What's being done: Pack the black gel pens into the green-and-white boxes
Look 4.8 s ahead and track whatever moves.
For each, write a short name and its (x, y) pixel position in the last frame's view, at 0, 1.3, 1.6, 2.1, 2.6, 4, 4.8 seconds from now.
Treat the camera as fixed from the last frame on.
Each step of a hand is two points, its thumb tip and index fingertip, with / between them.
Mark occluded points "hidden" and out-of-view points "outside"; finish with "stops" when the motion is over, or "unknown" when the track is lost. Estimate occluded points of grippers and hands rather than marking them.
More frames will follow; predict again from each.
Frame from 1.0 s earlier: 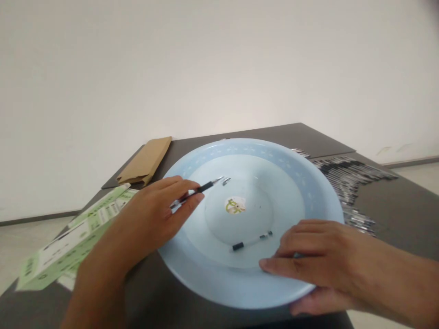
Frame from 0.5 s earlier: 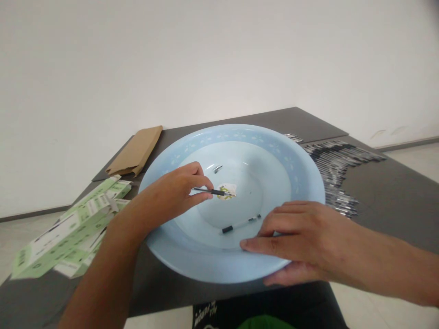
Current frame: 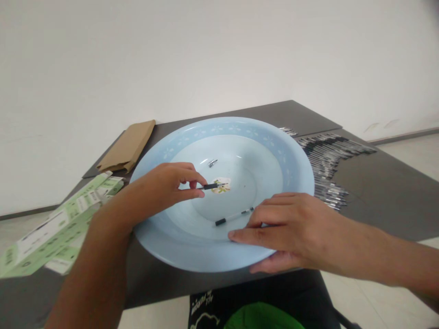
light blue plastic basin: (223, 192) (228, 178) (226, 183) (229, 127) (234, 49) (280, 93) (284, 96)
uncapped black gel pen: (206, 186) (208, 177) (208, 177) (208, 177) hidden hidden hidden
left hand: (206, 193)/(206, 189) (151, 164)/(149, 166) (147, 164)/(159, 171) unknown
right hand: (253, 278)/(231, 237) (289, 225)/(266, 191) (284, 150)/(280, 145) unknown

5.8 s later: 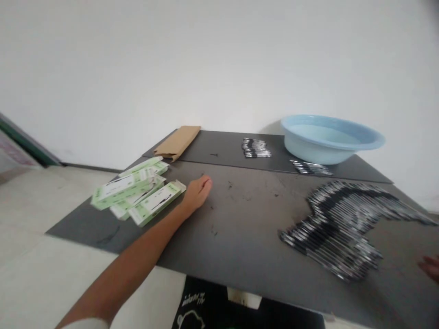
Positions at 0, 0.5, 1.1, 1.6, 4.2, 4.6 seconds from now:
small black pen cap: (214, 154) (214, 154) (214, 154) (214, 154) (225, 151) (300, 124)
green-and-white pen box: (158, 202) (158, 202) (172, 191) (172, 195) (205, 184) (201, 183)
left hand: (210, 182)/(210, 189) (201, 186)/(201, 190) (170, 205)/(167, 195) (176, 206)/(171, 193) (199, 170)/(207, 173) (200, 171)/(205, 173)

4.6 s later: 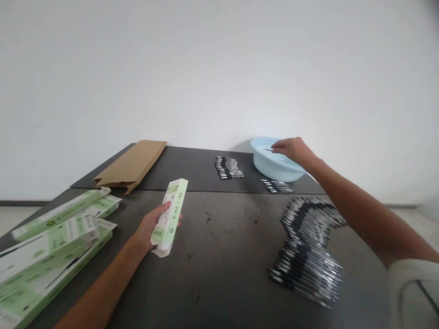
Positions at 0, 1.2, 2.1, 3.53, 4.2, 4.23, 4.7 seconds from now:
green-and-white pen box: (169, 216) (222, 273) (242, 311) (240, 281) (248, 280) (249, 277) (246, 274)
black gel pen: hidden hidden outside (318, 306) outside outside (297, 309)
right hand: (269, 150)/(271, 148) (229, 294)/(206, 287) outside/(250, 273) outside/(333, 324) (304, 327)/(305, 321) (299, 323)/(301, 318) (266, 294)/(272, 299)

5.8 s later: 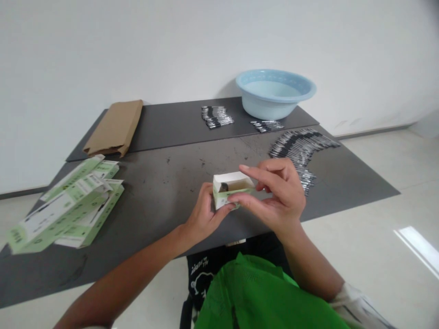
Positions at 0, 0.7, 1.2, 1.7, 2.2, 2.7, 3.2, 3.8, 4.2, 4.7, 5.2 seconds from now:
green-and-white pen box: (231, 190) (217, 186) (232, 188) (237, 196) (243, 202) (238, 197) (235, 195) (227, 191) (222, 187) (226, 190) (239, 198)
black gel pen: hidden (277, 191) (275, 195) (289, 187) (335, 198) (264, 196) (248, 186) hidden hidden hidden hidden
black gel pen: hidden hidden hidden hidden hidden hidden hidden (283, 189) (283, 189) (283, 193) (334, 179)
left hand: (231, 206)/(224, 190) (223, 198)/(213, 182) (228, 203)/(220, 184) (231, 207)/(227, 191) (237, 212)/(234, 199) (234, 208)/(230, 193) (236, 209)/(230, 195) (229, 204)/(221, 188) (226, 200)/(218, 185) (229, 202)/(221, 188) (234, 208)/(229, 193)
right hand: (230, 192)/(237, 169) (286, 202)/(283, 194) (279, 200)/(277, 198) (291, 199)/(290, 195) (292, 206)/(295, 201) (249, 200)/(254, 196) (241, 194)/(248, 189) (288, 195)/(293, 185) (290, 199)/(287, 190) (287, 196)/(284, 196) (320, 186)/(315, 189)

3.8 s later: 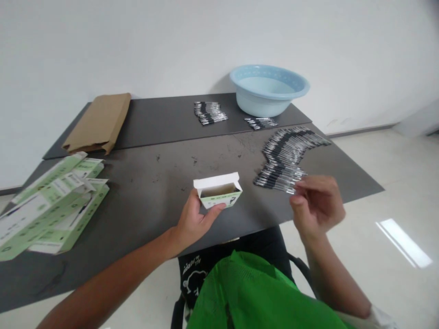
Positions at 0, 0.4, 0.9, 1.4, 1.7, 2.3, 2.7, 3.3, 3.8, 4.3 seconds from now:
green-and-white pen box: (219, 191) (214, 187) (218, 190) (231, 198) (232, 199) (225, 191) (228, 193) (216, 186) (218, 188) (219, 190)
black gel pen: (274, 188) (274, 188) (275, 192) (326, 180) (308, 196) (233, 187) hidden hidden hidden hidden
black gel pen: hidden hidden hidden hidden hidden hidden hidden (276, 186) (276, 186) (285, 203)
left hand: (221, 205)/(213, 188) (218, 200)/(210, 184) (221, 202)/(213, 188) (226, 208)/(222, 193) (228, 210)/(223, 196) (226, 205)/(219, 193) (226, 208)/(218, 191) (219, 199)/(210, 182) (219, 201)/(212, 185) (220, 202)/(211, 186)
right hand: (280, 195)/(285, 185) (283, 198)/(280, 189) (280, 195)/(277, 195) (312, 186)/(307, 189) (269, 200)/(269, 196) (226, 193)/(230, 186) (235, 197)/(248, 168) (275, 193)/(273, 185) (277, 189)/(275, 187) (281, 205)/(278, 203)

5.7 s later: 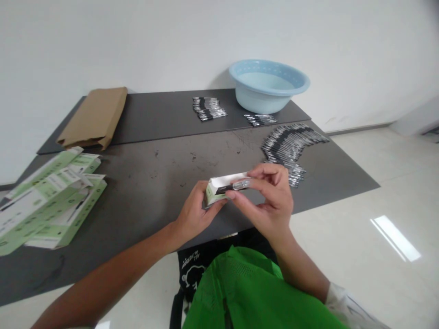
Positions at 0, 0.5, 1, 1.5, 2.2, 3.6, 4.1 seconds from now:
green-and-white pen box: (225, 188) (226, 187) (224, 194) (233, 198) (231, 197) (235, 203) (233, 199)
left hand: (223, 199)/(217, 187) (223, 201)/(216, 187) (224, 204)/(217, 191) (224, 205)/(221, 194) (220, 203)/(225, 194) (222, 205)/(232, 202) (221, 203)/(229, 203)
right hand: (231, 189)/(235, 185) (235, 192)/(253, 166) (261, 212)/(266, 204) (243, 211)/(243, 204) (244, 210)/(266, 210) (258, 206)/(259, 216) (248, 210)/(253, 207)

